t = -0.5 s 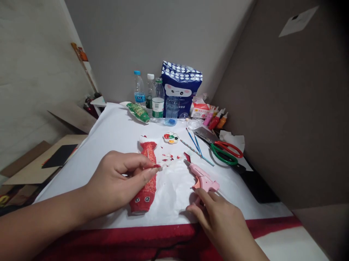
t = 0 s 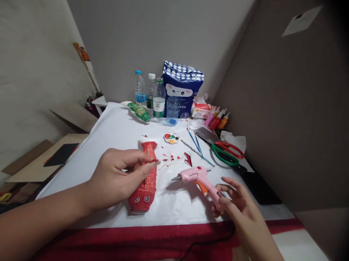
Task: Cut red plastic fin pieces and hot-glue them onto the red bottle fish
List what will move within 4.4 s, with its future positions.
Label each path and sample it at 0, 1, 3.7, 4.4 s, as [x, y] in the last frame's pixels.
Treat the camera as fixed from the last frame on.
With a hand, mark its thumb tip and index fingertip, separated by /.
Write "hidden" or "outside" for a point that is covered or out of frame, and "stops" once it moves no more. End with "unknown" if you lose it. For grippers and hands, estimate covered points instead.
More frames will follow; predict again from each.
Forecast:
pink hot glue gun: [200, 179] [216, 184] [211, 183] [205, 190]
left hand: [153, 164]/[152, 168] [151, 161]/[158, 161] [147, 163]/[160, 162] [149, 160]/[151, 164]
right hand: [217, 192]/[221, 180] [209, 192]/[196, 196] [200, 195]/[198, 195] [201, 182]/[210, 208]

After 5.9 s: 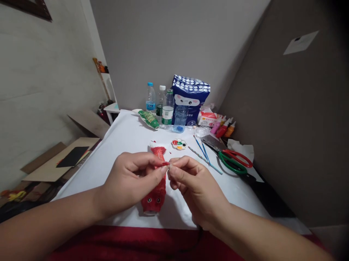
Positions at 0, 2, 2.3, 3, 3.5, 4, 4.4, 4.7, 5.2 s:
right hand: [170, 169]/[175, 169] [167, 159]/[170, 152] [168, 159]/[170, 152] [167, 160]/[169, 152] [167, 160]/[168, 152] [166, 159]/[168, 154] [167, 159]/[167, 159] [166, 161]/[171, 161] [166, 162]/[170, 164]

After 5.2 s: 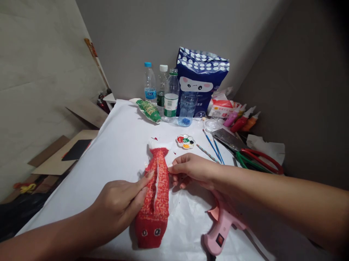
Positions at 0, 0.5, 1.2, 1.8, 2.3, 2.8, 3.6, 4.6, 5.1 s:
left hand: [141, 192]/[154, 173] [141, 191]/[154, 172] [141, 192]/[152, 173] [142, 191]/[152, 173] [142, 192]/[153, 173] [141, 191]/[151, 173] [140, 191]/[150, 176] [124, 205]/[140, 200] [126, 208]/[141, 203]
right hand: [169, 171]/[174, 175] [165, 170]/[173, 174] [168, 170]/[172, 174] [168, 171]/[172, 174] [168, 170]/[172, 175] [172, 169]/[177, 173] [212, 196]/[227, 196] [187, 166]/[181, 164] [180, 167]/[180, 164]

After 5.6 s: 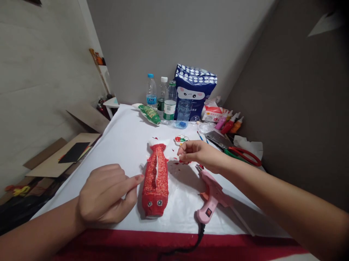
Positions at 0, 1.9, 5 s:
small red plastic fin piece: [181, 158] [148, 171] [149, 170]
left hand: [136, 184]/[151, 183] [145, 173]/[145, 177] [146, 172]/[148, 177]
right hand: [180, 159]/[179, 158] [213, 216]/[217, 215] unknown

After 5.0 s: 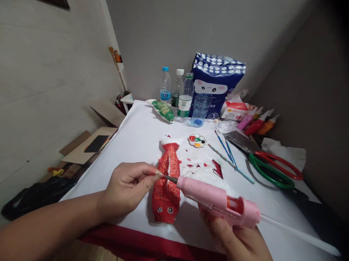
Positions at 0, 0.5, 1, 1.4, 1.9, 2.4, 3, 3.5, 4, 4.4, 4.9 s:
pink hot glue gun: hidden [215, 199] [214, 201] [212, 201] [243, 199] [239, 204] [239, 200] stops
small red plastic fin piece: [160, 175] [158, 174] [157, 173] [158, 172] [156, 168] [152, 172] [146, 180] [152, 178] [154, 180] stops
left hand: [157, 174]/[159, 180] [156, 174]/[159, 180] [156, 173]/[158, 180] [156, 173]/[157, 179] [153, 166]/[151, 174] [154, 168]/[148, 174] [151, 175]/[144, 180] [156, 175]/[148, 181] [156, 177]/[150, 183] [156, 179]/[149, 184] [157, 181]/[150, 185]

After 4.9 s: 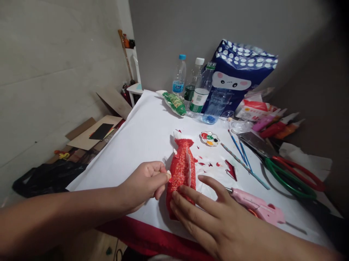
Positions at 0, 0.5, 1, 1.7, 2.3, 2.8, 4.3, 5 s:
left hand: [171, 177]/[164, 180] [171, 175]/[165, 180] [170, 171]/[162, 185] [174, 173]/[163, 187] [175, 173]/[161, 186] [177, 173]/[162, 185] [173, 168]/[165, 187] [161, 158]/[161, 178]
right hand: [190, 231]/[172, 212] [188, 230]/[172, 212] [187, 227]/[173, 210] [188, 227]/[173, 211] [189, 226]/[173, 213] [191, 224]/[172, 211] [196, 231]/[177, 217] [223, 162]/[221, 163]

